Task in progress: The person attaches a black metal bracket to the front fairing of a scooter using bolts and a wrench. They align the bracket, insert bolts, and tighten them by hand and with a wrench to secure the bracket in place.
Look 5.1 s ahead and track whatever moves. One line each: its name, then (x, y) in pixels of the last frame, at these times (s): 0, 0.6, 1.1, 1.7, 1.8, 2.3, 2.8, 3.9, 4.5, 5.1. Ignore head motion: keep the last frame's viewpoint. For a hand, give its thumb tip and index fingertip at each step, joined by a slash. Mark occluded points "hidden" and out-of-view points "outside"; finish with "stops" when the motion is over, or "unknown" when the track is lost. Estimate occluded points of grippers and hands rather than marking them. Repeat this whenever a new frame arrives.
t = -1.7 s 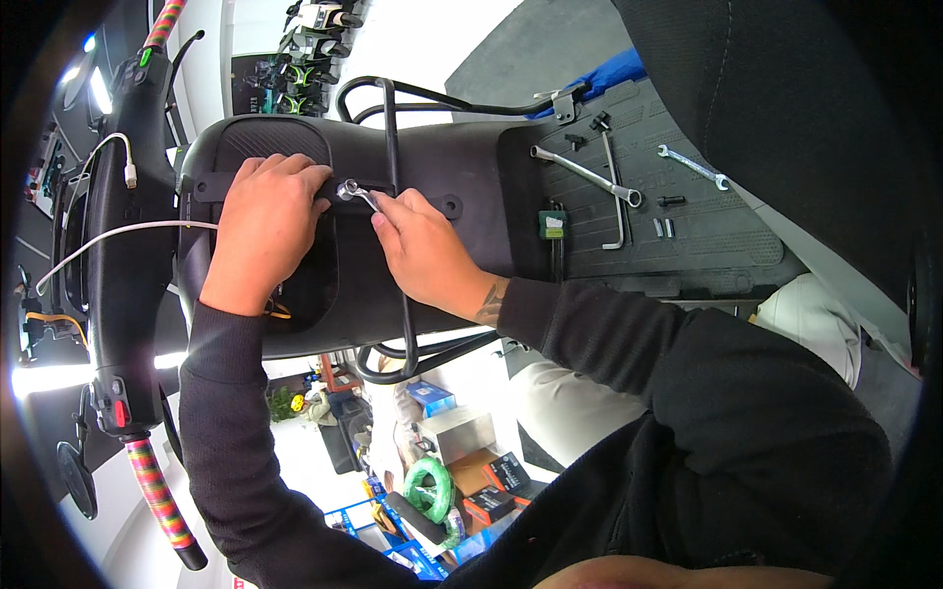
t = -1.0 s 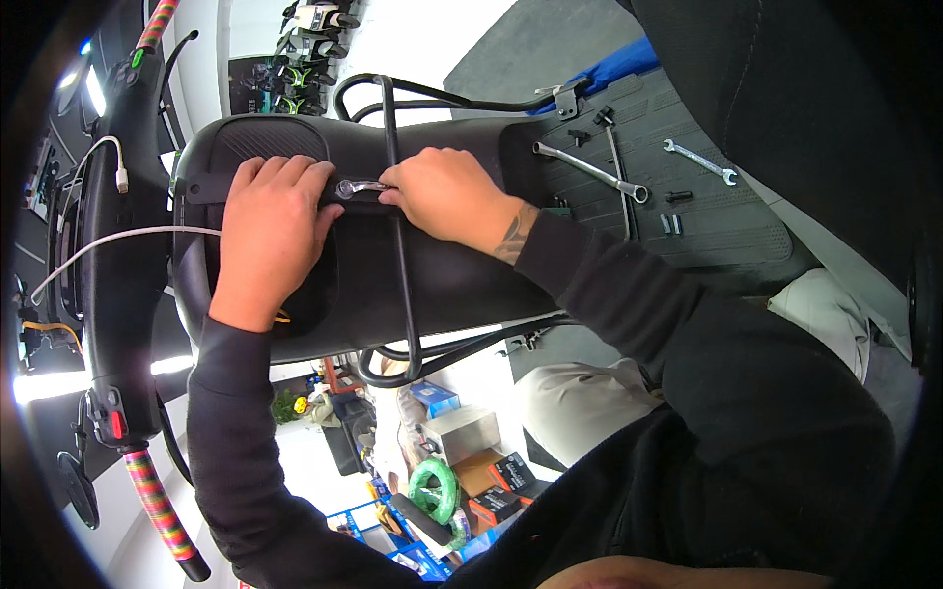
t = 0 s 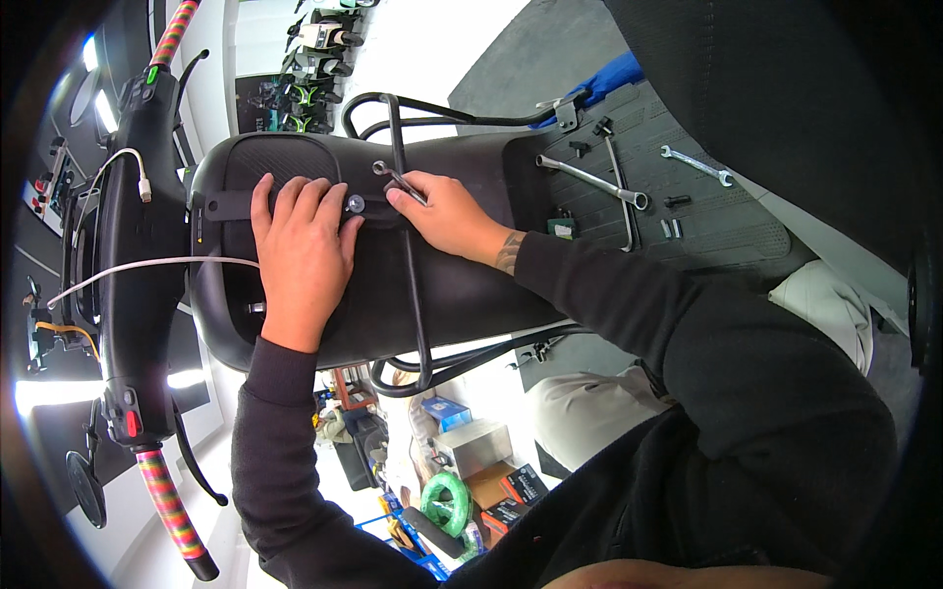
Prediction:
small silver ratchet wrench: (402, 183) (377, 174) (406, 149) (386, 158) (383, 157) (393, 192) (384, 193) (388, 210) (388, 224) (394, 194)
left hand: (349, 217)/(339, 187) (375, 215)/(344, 211) (371, 199)/(356, 192) (372, 218)/(355, 210) (368, 220)/(348, 215) (367, 217)/(354, 206) (365, 216)/(353, 206) (364, 219)/(359, 211) (360, 216)/(353, 214) (359, 213)/(352, 209)
right hand: (392, 196)/(396, 198) (377, 202)/(373, 192) (395, 159)/(408, 170) (368, 198)/(367, 190) (371, 199)/(367, 188) (375, 205)/(359, 195) (371, 206)/(358, 192) (381, 208)/(359, 190) (378, 211)/(361, 194) (380, 201)/(363, 177)

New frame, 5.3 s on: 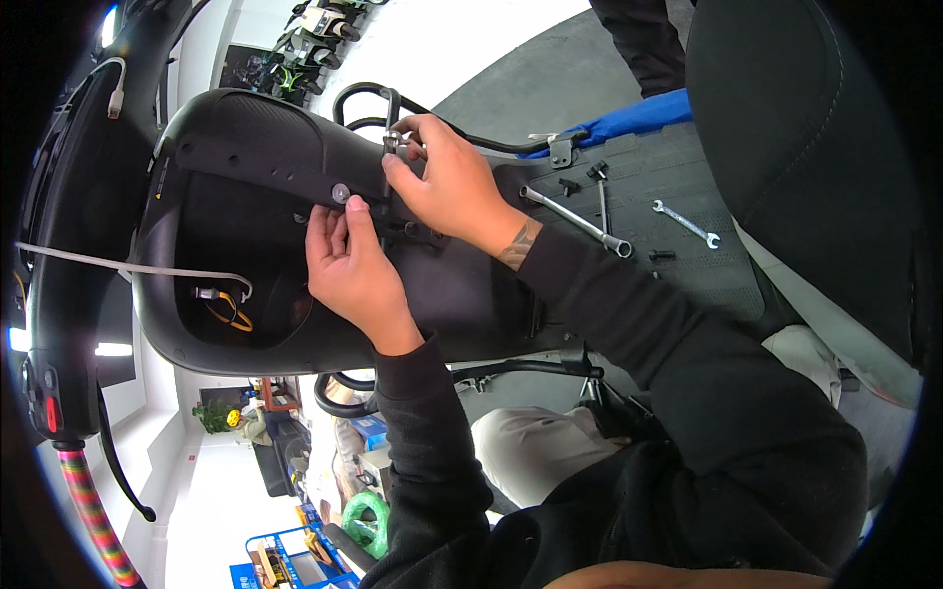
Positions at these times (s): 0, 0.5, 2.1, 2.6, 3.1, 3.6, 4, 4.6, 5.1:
small silver ratchet wrench: (405, 143) (380, 142) (361, 164) (367, 170) (365, 166) (363, 176) (363, 181) stops
left hand: (354, 200)/(330, 196) (358, 197)/(327, 199) (340, 199)/(340, 176) (340, 204)/(337, 193) (338, 205)/(327, 198) stops
right hand: (391, 161)/(398, 137) (388, 143)/(390, 153) (371, 172)/(366, 162) (375, 176)/(372, 170) (374, 172)/(369, 165) (371, 185)/(367, 174) (371, 191)/(361, 176) (371, 191)/(355, 177) (368, 190)/(350, 180)

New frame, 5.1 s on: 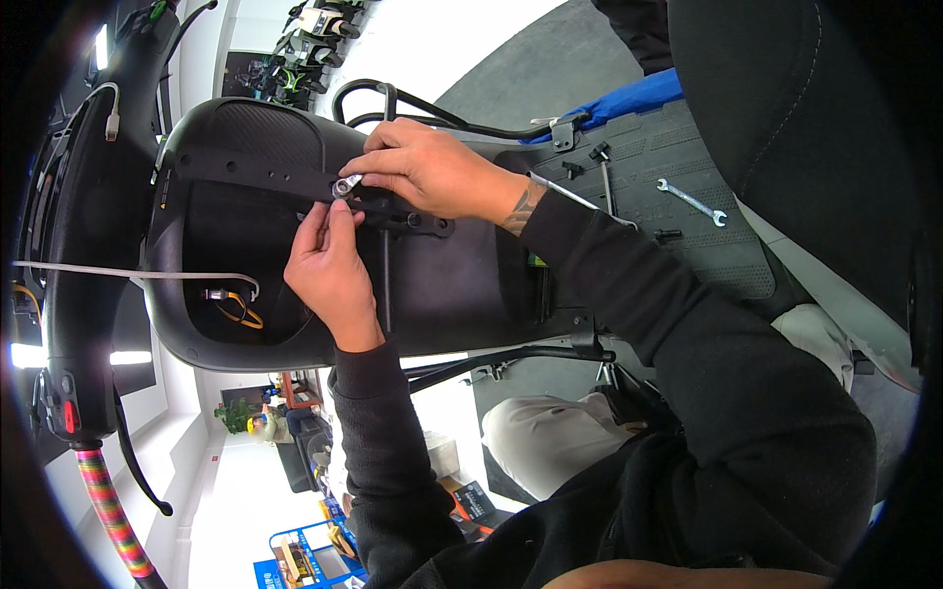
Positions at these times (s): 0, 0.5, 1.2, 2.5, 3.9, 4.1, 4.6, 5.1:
small silver ratchet wrench: (358, 178) (373, 135) (354, 181) (380, 219) (369, 171) (367, 166) (374, 195) (380, 204)
right hand: (367, 185)/(349, 176) (382, 142)/(370, 132) (366, 187)/(348, 175) (403, 254)/(402, 225) (379, 149)/(404, 167) (368, 145)/(389, 148) (392, 185)/(407, 212) (404, 200)/(410, 237)

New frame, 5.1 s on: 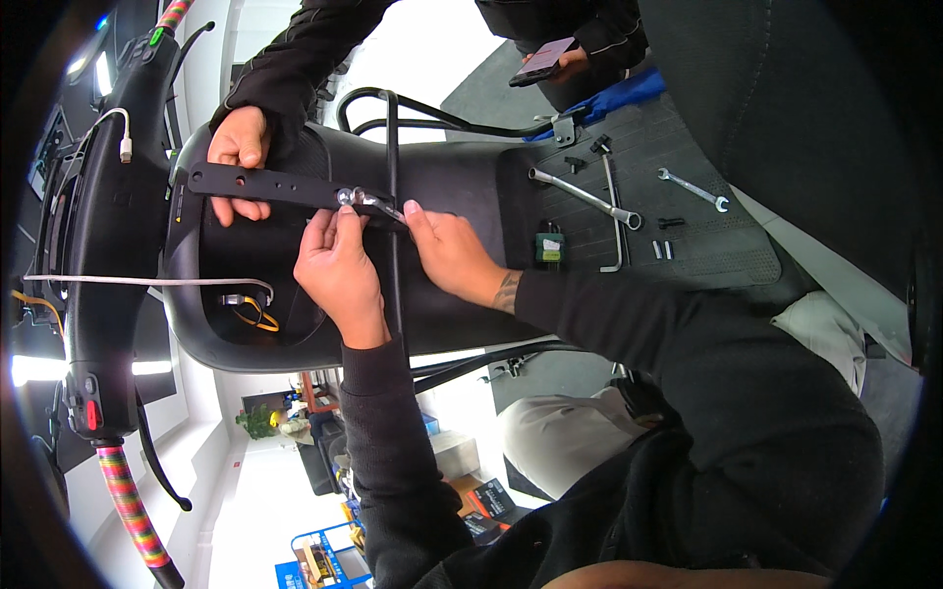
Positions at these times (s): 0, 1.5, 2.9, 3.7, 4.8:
small silver ratchet wrench: (386, 208) (375, 177) (364, 166) (384, 214) (383, 208)
right hand: (408, 203)/(417, 238) (382, 158)/(409, 167) (362, 132)/(389, 132) (407, 209)/(410, 260) (403, 193)/(421, 229)

